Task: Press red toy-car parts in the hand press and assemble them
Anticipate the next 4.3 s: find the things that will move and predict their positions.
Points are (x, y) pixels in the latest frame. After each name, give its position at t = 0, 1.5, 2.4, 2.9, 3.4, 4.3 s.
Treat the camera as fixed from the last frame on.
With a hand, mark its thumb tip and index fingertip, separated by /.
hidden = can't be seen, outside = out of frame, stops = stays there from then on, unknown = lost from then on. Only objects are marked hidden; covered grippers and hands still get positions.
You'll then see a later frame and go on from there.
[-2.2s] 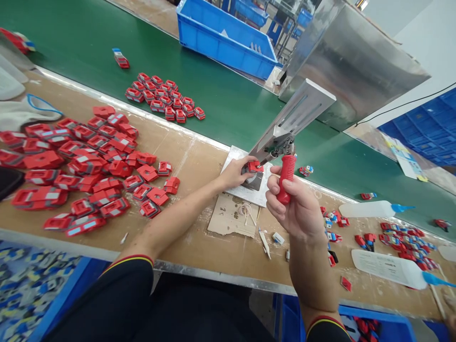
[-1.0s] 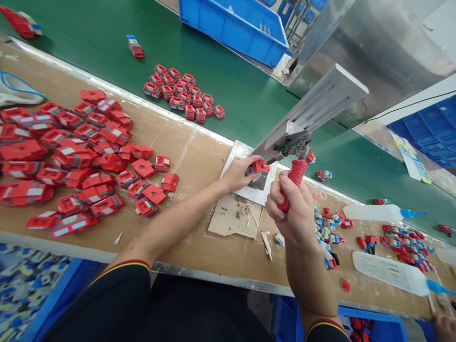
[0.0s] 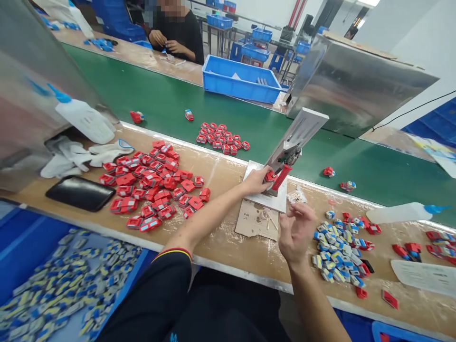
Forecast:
bunch of red toy-car shells: (222, 139) (238, 130) (241, 138) (235, 144) (225, 160) (225, 164)
left hand: (268, 185)/(272, 174) (252, 155)/(252, 158) (250, 149)/(251, 146) (229, 170)/(230, 167) (229, 144)/(226, 138) (228, 155)/(224, 157)
right hand: (283, 215)/(293, 208) (288, 221)/(286, 223) (284, 222)/(283, 223) (282, 216)/(279, 218) (283, 217)/(280, 220) (287, 232)/(284, 234)

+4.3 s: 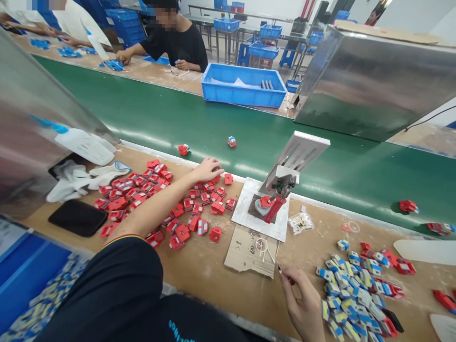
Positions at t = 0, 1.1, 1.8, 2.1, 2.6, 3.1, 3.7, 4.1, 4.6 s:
red-handled press lever: (274, 209) (274, 209) (274, 209) (277, 208) (328, 138) stops
red toy-car assembly: (266, 201) (266, 201) (266, 201) (266, 199) (258, 215) (278, 277) (271, 319) (303, 265) (308, 194)
red toy-car shell: hidden (230, 183) (252, 198) (248, 201) (239, 206) (251, 246) (249, 271) (246, 241) (243, 219)
left hand: (224, 171)/(222, 172) (232, 188)/(235, 183) (258, 205)/(258, 197) (265, 204)/(263, 195) (256, 210)/(251, 213) (276, 266)/(272, 257) (260, 294)/(266, 260) (258, 250)/(260, 228) (248, 229)/(242, 213)
right hand: (282, 275)/(279, 277) (304, 263)/(300, 265) (282, 245)/(283, 236) (267, 243)/(265, 229) (325, 210)/(349, 157) (265, 280)/(280, 257) (271, 303)/(291, 321) (300, 254)/(314, 253) (309, 194)/(308, 188)

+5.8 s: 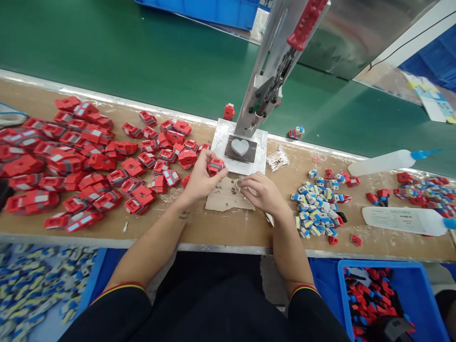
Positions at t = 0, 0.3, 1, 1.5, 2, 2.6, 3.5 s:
red toy-car shell: (215, 166) (217, 163) (225, 164) (234, 181) (238, 185) (233, 183) (232, 179)
thin cotton swab: hidden hidden (244, 184) (257, 181) (253, 181) (257, 184) (247, 182)
left hand: (230, 170)/(214, 163) (228, 170)/(219, 159) (223, 165)/(224, 157) (245, 188)/(239, 176) (247, 192)/(246, 180) (244, 188)/(242, 176) (240, 183)/(240, 174)
right hand: (239, 190)/(236, 191) (241, 185)/(238, 189) (242, 182)/(243, 186) (267, 179)/(272, 181) (257, 179)/(263, 182) (260, 178)/(266, 181) (255, 181)/(261, 184)

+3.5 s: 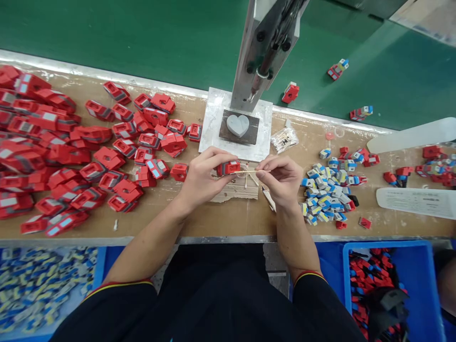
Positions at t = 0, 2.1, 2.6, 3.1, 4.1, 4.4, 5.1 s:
red toy-car shell: (229, 168) (224, 161) (224, 162) (222, 160) (236, 169) (231, 161) (235, 168)
thin cotton swab: (247, 172) (264, 176) (264, 176) (264, 176) hidden hidden hidden
grey, blue and yellow toy-car part: hidden (292, 199) (292, 199) (292, 199) (276, 176) (273, 172) (245, 175)
left hand: (239, 172)/(239, 162) (233, 172)/(219, 153) (237, 177)/(219, 153) (227, 175)/(221, 146) (236, 182)/(234, 153) (229, 173)/(230, 149) (241, 190)/(235, 162)

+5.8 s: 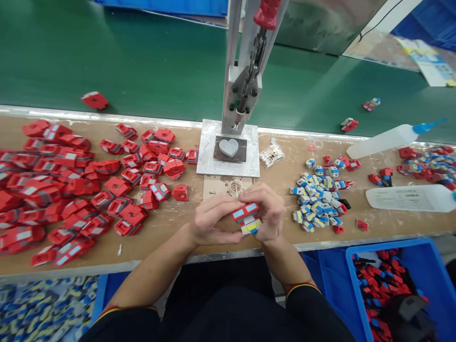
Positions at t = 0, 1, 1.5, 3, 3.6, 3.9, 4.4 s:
red-handled press lever: (268, 11) (268, 11) outside (246, 140) (236, 134) stops
red toy-car shell: (244, 213) (208, 142) (229, 131) (230, 135) stops
grey, blue and yellow toy-car part: (250, 226) (212, 149) hidden hidden hidden hidden hidden
left hand: (250, 229)/(250, 204) (215, 159)/(210, 131) (230, 145)/(231, 127) (232, 147)/(233, 131) (235, 146)/(234, 134) (194, 150)/(194, 129) (168, 153)/(163, 138)
right hand: (275, 211)/(236, 202) (270, 114)/(292, 68) (244, 10)/outside (257, 133)/(249, 121) (221, 153)/(226, 152) (278, 152)/(275, 145) (234, 197)/(233, 191)

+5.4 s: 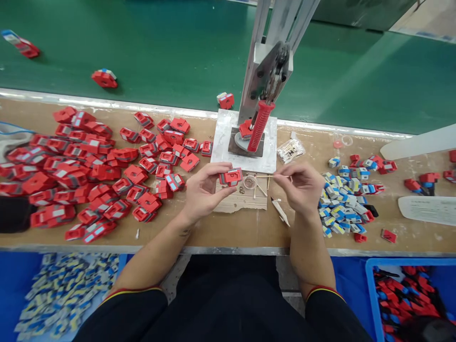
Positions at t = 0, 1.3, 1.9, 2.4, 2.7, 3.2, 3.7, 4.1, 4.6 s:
thin cotton swab: (265, 176) (262, 182) (258, 180) (265, 182) (253, 186) (249, 188) (252, 186) (269, 182) (276, 185)
red toy-car shell: (230, 177) (236, 185) (233, 181) (233, 182) (237, 185) (237, 186) (235, 186) (234, 184) (227, 175)
left hand: (237, 189)/(230, 171) (244, 195)/(239, 180) (239, 188)/(235, 177) (241, 190)/(237, 178) (244, 193)/(242, 182) (244, 193)/(242, 183) (243, 191)/(242, 182) (242, 190)/(239, 181) (233, 183)/(226, 166)
right hand: (269, 175)/(277, 179) (269, 180)/(280, 188) (254, 177)/(260, 183) (273, 179)/(284, 183) (260, 183)/(272, 188) (254, 185)/(266, 189) (255, 184)/(270, 188) (263, 180)/(274, 185) (343, 169)/(341, 171)

